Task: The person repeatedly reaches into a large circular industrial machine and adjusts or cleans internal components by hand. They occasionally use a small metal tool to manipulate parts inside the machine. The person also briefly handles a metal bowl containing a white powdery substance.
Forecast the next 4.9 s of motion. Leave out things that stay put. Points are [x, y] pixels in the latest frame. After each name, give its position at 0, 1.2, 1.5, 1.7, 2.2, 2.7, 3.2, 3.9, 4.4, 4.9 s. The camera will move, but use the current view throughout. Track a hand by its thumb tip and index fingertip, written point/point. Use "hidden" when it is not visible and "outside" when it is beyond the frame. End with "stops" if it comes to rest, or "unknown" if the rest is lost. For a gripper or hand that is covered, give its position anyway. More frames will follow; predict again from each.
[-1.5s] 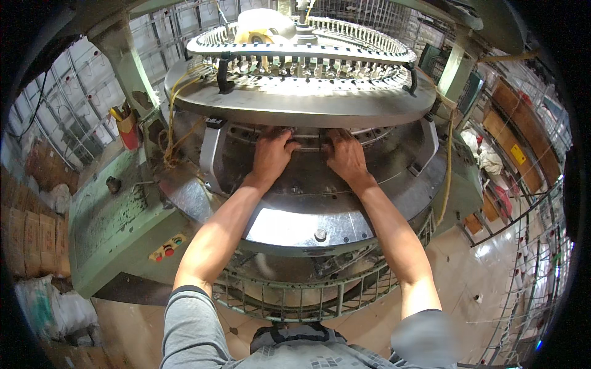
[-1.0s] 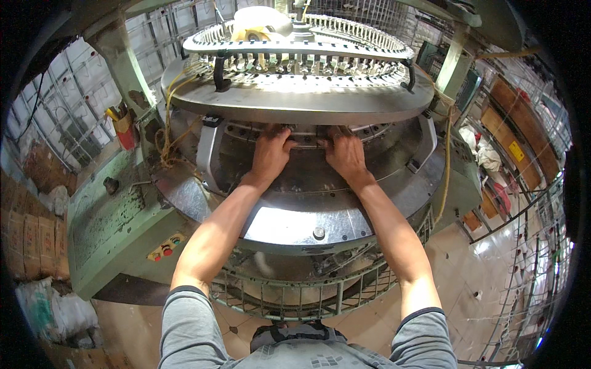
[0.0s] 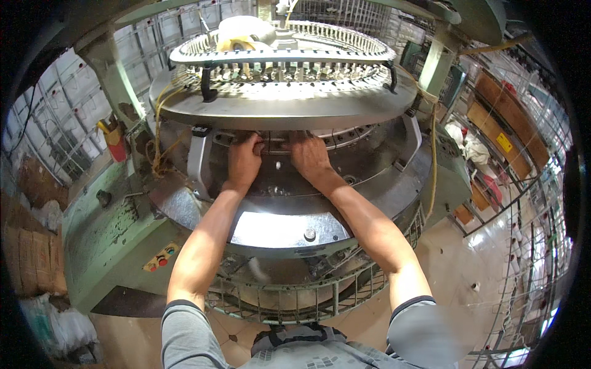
left hand: [262, 144]/[259, 139] [258, 147]/[260, 138] [260, 175]/[259, 160] [193, 186]/[187, 179] [232, 145]/[232, 142] [233, 139]/[237, 131] [234, 140]/[239, 136] [216, 132]/[234, 128] [223, 134]/[233, 130] [224, 136]/[236, 130]
right hand: [294, 147]/[294, 138] [326, 139]/[329, 136] [309, 150]/[304, 136] [285, 151]/[277, 133] [283, 154]/[283, 144] [255, 148]/[257, 133] [261, 152]/[264, 138] [254, 148]/[260, 139] [266, 145]/[272, 137] [304, 146]/[312, 135]

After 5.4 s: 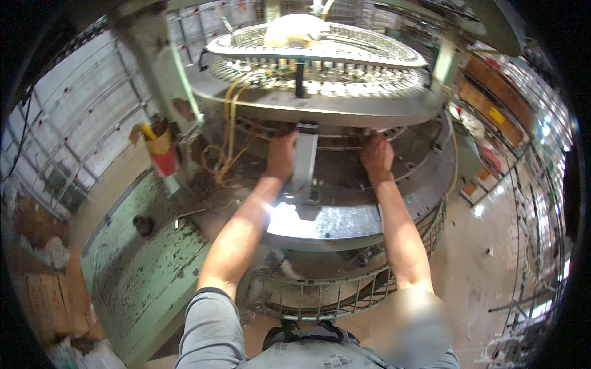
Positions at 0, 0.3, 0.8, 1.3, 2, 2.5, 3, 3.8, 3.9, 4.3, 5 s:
small dark metal tool: hidden hidden hidden hidden [339, 195] [350, 196] [354, 197] [355, 198] [354, 198] [359, 197] [353, 191]
left hand: [295, 139]/[297, 138] [298, 139]/[298, 135] [287, 133]/[293, 133] [265, 133]/[269, 130] [348, 195]/[347, 189] [357, 196]/[354, 188] [360, 196]/[357, 195] [361, 196]/[358, 199] [361, 196]/[359, 198] [365, 195]/[363, 194] [362, 195]/[357, 186]
right hand: [365, 140]/[370, 134] [372, 143]/[379, 132] [374, 138]/[378, 132] [395, 131]/[393, 130] [392, 116]/[392, 112] [395, 121]/[395, 115] [396, 113]/[396, 111] [396, 104]/[399, 107] [397, 104]/[400, 108] [397, 103]/[400, 105] [397, 114]/[400, 115]

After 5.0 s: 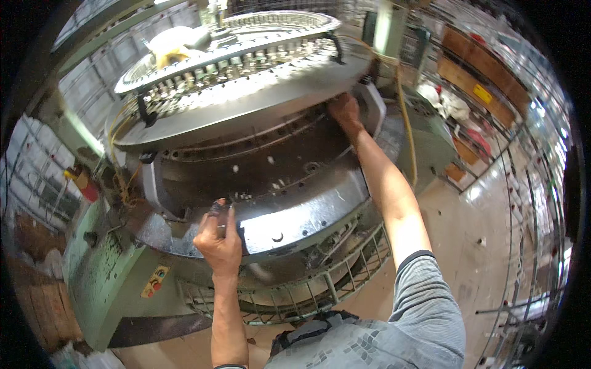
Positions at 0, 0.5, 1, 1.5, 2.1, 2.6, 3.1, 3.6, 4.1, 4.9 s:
small dark metal tool: [218, 208] [206, 211] [257, 215] [256, 215] [262, 212] [263, 212] [260, 211] [390, 222] [456, 197] [439, 139]
left hand: [230, 212]/[224, 202] [219, 211]/[212, 201] [269, 208]/[255, 204] [268, 209]/[254, 205] [273, 207]/[262, 205] [274, 208]/[263, 204] [272, 209]/[258, 201] [398, 213]/[393, 213] [454, 203]/[460, 193] [442, 140]/[440, 140]
right hand: [329, 101]/[334, 101] [371, 88]/[369, 84] [320, 90]/[318, 87] [322, 92]/[319, 89] [323, 90]/[321, 84] [321, 81]/[319, 75] [342, 90]/[341, 89] [461, 195]/[461, 197] [502, 172]/[502, 172] [458, 111]/[458, 111]

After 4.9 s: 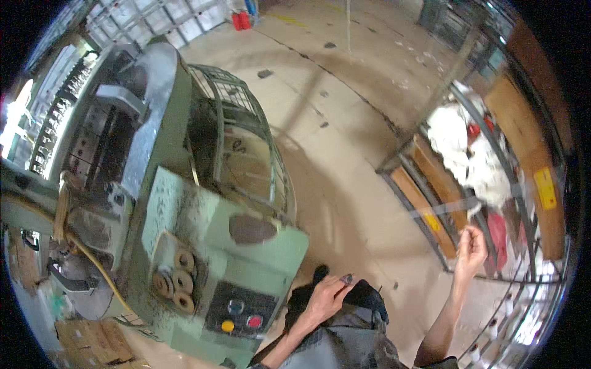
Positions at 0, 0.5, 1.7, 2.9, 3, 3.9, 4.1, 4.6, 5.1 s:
round steel pot: hidden hidden [127, 54] [127, 54] [127, 54] [154, 35] [159, 36] [161, 159] [135, 205]
small dark metal tool: [347, 279] [348, 171] [247, 53] [188, 40] [188, 38] [203, 49] [215, 54] [284, 64] [293, 71]
left hand: [349, 287]/[349, 281] [356, 177]/[351, 174] [252, 53]/[245, 52] [192, 38]/[187, 39] [191, 36]/[185, 38] [204, 48]/[201, 49] [216, 52]/[212, 53] [281, 63]/[283, 67] [287, 70]/[291, 75]
right hand: [463, 232]/[463, 229] [358, 143]/[357, 142] [305, 31]/[305, 32] [150, 42]/[146, 43] [143, 41]/[134, 40] [165, 31]/[160, 31] [169, 35]/[163, 36] [168, 158]/[165, 167] [162, 211]/[161, 218]

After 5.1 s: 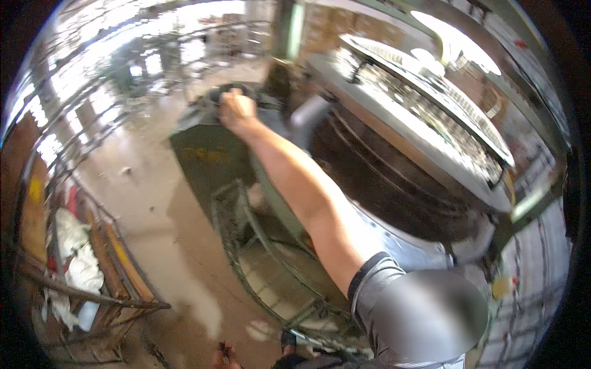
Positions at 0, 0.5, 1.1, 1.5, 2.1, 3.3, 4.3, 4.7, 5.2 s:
small dark metal tool: [223, 349] [275, 272] [415, 212] [420, 198] [409, 192] [407, 193] [408, 191] [403, 189] [402, 191]
left hand: [232, 350]/[226, 343] [283, 278]/[281, 266] [415, 219]/[414, 212] [418, 210]/[417, 204] [410, 197]/[412, 188] [409, 192]/[409, 190] stops
right hand: [226, 110]/[227, 108] [379, 257]/[386, 252] [461, 207]/[461, 207] [453, 203]/[455, 196] [455, 199]/[460, 194] [455, 201]/[459, 194] [466, 203]/[467, 195] [458, 200]/[460, 193] [452, 201]/[455, 194]

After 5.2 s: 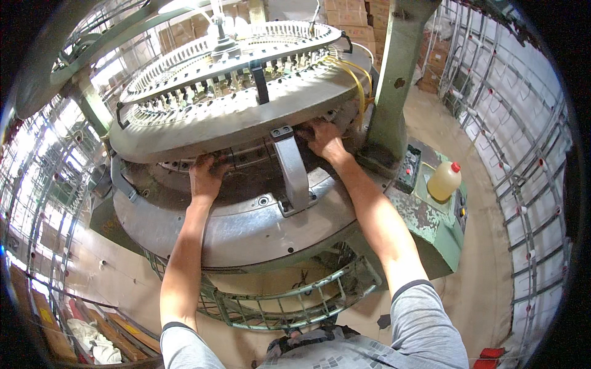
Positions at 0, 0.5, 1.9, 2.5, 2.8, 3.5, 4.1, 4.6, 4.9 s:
small dark metal tool: [217, 167] [216, 166] [217, 166] [219, 168] [217, 164] [228, 148] [226, 146] [226, 148] [226, 156]
left hand: [226, 166]/[221, 159] [224, 166]/[221, 158] [223, 166]/[218, 160] [224, 166]/[220, 159] [224, 165]/[220, 160] [237, 162]/[233, 150] [238, 159]/[234, 146] [239, 161]/[232, 147] [235, 162]/[227, 149]
right hand: [296, 133]/[303, 123] [301, 135]/[303, 124] [299, 138]/[301, 128] [308, 132]/[304, 122] [308, 135]/[302, 124] [334, 161]/[342, 155] [313, 120]/[312, 118] [311, 138]/[311, 130] [312, 133]/[311, 123]

